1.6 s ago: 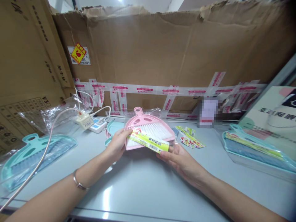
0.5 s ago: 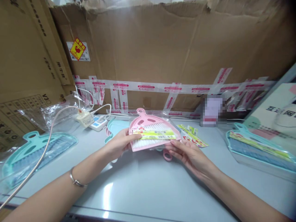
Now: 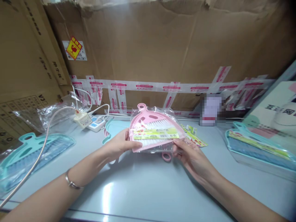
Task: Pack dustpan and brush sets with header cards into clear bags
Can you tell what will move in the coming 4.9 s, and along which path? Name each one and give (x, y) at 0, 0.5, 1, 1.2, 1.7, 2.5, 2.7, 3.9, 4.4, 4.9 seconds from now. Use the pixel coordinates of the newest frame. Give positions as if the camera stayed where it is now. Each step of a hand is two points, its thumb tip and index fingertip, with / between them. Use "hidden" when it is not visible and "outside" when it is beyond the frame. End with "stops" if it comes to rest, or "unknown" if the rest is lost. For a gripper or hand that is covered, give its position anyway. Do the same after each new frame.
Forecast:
pink dustpan and brush set in clear bag: (154, 128) (155, 124) (156, 124) (156, 123) (161, 121) (156, 121) (156, 122) (261, 140) (261, 141) (261, 143)
green and yellow header card: (156, 134) (157, 130) (157, 128) (156, 127) (161, 129) (155, 133) (154, 134) (269, 150) stops
left hand: (144, 146)/(148, 131) (143, 138)/(141, 127) (140, 133)/(139, 126) (139, 133)/(134, 131) (144, 141)/(138, 137) (140, 140)/(143, 128) (139, 141)/(142, 130) (138, 130)/(137, 131) (124, 123)/(124, 128) (109, 131)/(112, 133)
right hand: (173, 139)/(176, 146) (172, 140)/(173, 140) (177, 141)/(182, 122) (187, 144)/(176, 130) (183, 136)/(182, 140) (174, 135)/(175, 133) (174, 136)/(174, 133) outside unknown

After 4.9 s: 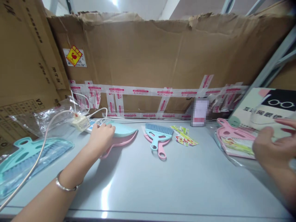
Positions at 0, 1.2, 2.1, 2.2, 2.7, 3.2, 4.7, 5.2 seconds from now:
teal dustpan: (120, 130) (149, 138) (135, 121) (134, 121) (140, 121) (147, 134) (152, 141) (146, 134)
teal brush with blue bristles: (158, 134) hidden (162, 127) (171, 119) (154, 124) (150, 131) (152, 142) (146, 133)
left hand: (109, 133)/(112, 135) (135, 131)/(136, 131) (121, 121)/(121, 120) (117, 119)/(119, 118) (127, 124)/(133, 126) (138, 132)/(138, 130) (143, 137)/(142, 133) (136, 131)/(135, 128)
right hand: (253, 128)/(267, 118) (162, 129)/(159, 128) (172, 126)/(167, 125) (180, 120)/(179, 119) (165, 110)/(160, 108) (157, 119)/(154, 116) (161, 112)/(162, 121) (178, 132)/(185, 133)

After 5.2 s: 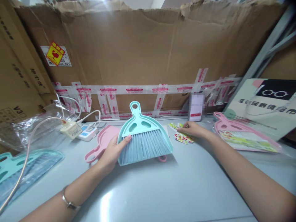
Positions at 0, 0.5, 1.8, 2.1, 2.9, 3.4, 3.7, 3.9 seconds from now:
green and yellow header card: (180, 130) (181, 129) hidden (182, 131) (150, 133) (147, 138) (144, 141) (144, 139)
left hand: (132, 135)/(131, 131) (131, 135)/(130, 130) (132, 136)/(131, 131) (132, 136)/(131, 130) (133, 137)/(133, 133) (130, 133)/(133, 134) (135, 139)/(133, 136) (136, 140)/(133, 135)

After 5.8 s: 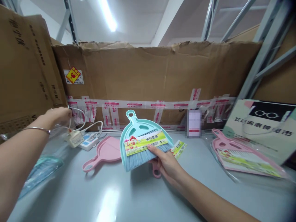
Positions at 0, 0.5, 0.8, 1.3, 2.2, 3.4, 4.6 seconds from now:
teal dustpan: (144, 143) (154, 132) (156, 131) (157, 131) (155, 132) (156, 132) (145, 149)
teal brush with blue bristles: (143, 140) (153, 130) (155, 129) (155, 129) (153, 130) (155, 130) (144, 147)
green and yellow header card: (146, 142) (155, 134) (158, 132) (158, 132) (156, 133) (159, 133) (147, 145)
clear plastic bag: (62, 123) (110, 115) (110, 141) (112, 139) (107, 139) (113, 143) (136, 134)
left hand: (74, 110)/(71, 113) (98, 127)/(99, 130) (96, 148)/(105, 148) (124, 147)/(118, 141) (102, 140)/(92, 132) (107, 136)/(107, 138) (131, 135)/(128, 139)
right hand: (148, 146)/(148, 138) (155, 138)/(156, 131) (157, 135)/(160, 129) (158, 135)/(160, 128) (155, 140)/(158, 129) (159, 138)/(160, 127) (146, 147)/(148, 145)

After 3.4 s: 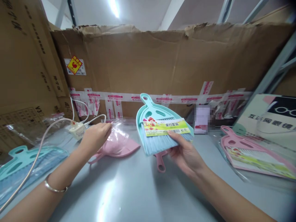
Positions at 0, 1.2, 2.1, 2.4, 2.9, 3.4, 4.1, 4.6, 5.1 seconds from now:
teal dustpan: (163, 126) (150, 144) (145, 149) (152, 137) (148, 140) (144, 137) (142, 136) (147, 124) (145, 131)
teal brush with blue bristles: (161, 125) (149, 142) (144, 147) (150, 135) (147, 138) (143, 135) (141, 134) (147, 122) (144, 130)
green and yellow header card: (166, 128) (153, 140) (152, 147) (154, 140) (150, 141) (145, 139) (140, 133) (147, 124) (150, 151)
clear plastic bag: (116, 137) (140, 129) (142, 137) (145, 126) (144, 129) (143, 129) (141, 130) (147, 121) (145, 129)
left hand: (110, 129)/(110, 131) (135, 129)/(132, 133) (143, 145)/(145, 143) (124, 126)/(116, 119) (142, 141)/(138, 133) (138, 140)/(135, 133) (135, 135)/(136, 132) (134, 136)/(134, 133) (133, 133)/(131, 142)
right hand: (167, 133)/(167, 122) (152, 142)/(153, 140) (145, 151)/(146, 145) (152, 142)/(156, 138) (150, 144)/(152, 138) (159, 135)/(158, 131) (154, 141)/(154, 134) (157, 137)/(159, 134) (155, 139)/(158, 139)

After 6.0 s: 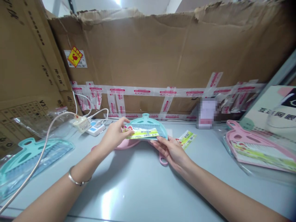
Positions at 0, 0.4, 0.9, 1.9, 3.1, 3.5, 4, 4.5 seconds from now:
teal dustpan: (146, 128) (150, 124) (143, 129) (149, 125) (151, 123) (142, 124) (143, 128) (147, 128)
teal brush with blue bristles: (146, 126) (150, 123) (143, 127) (149, 123) (151, 121) (141, 123) (142, 126) (147, 126)
green and yellow header card: (142, 133) (146, 131) (142, 134) (148, 128) (151, 126) (142, 128) (144, 134) (146, 137)
clear plastic bag: (146, 126) (150, 123) (143, 127) (148, 128) (150, 129) (142, 132) (142, 133) (146, 129)
left hand: (134, 131)/(131, 124) (136, 127)/(125, 119) (134, 129)/(127, 123) (138, 131)/(138, 129) (127, 116)/(126, 114) (136, 131)/(135, 127) (138, 134)/(137, 129) (139, 137)/(139, 130)
right hand: (155, 136)/(157, 134) (159, 135)/(162, 130) (152, 140)/(155, 136) (156, 135)/(159, 129) (162, 134)/(163, 127) (163, 133)/(170, 120) (160, 142)/(163, 145) (158, 133)/(164, 131)

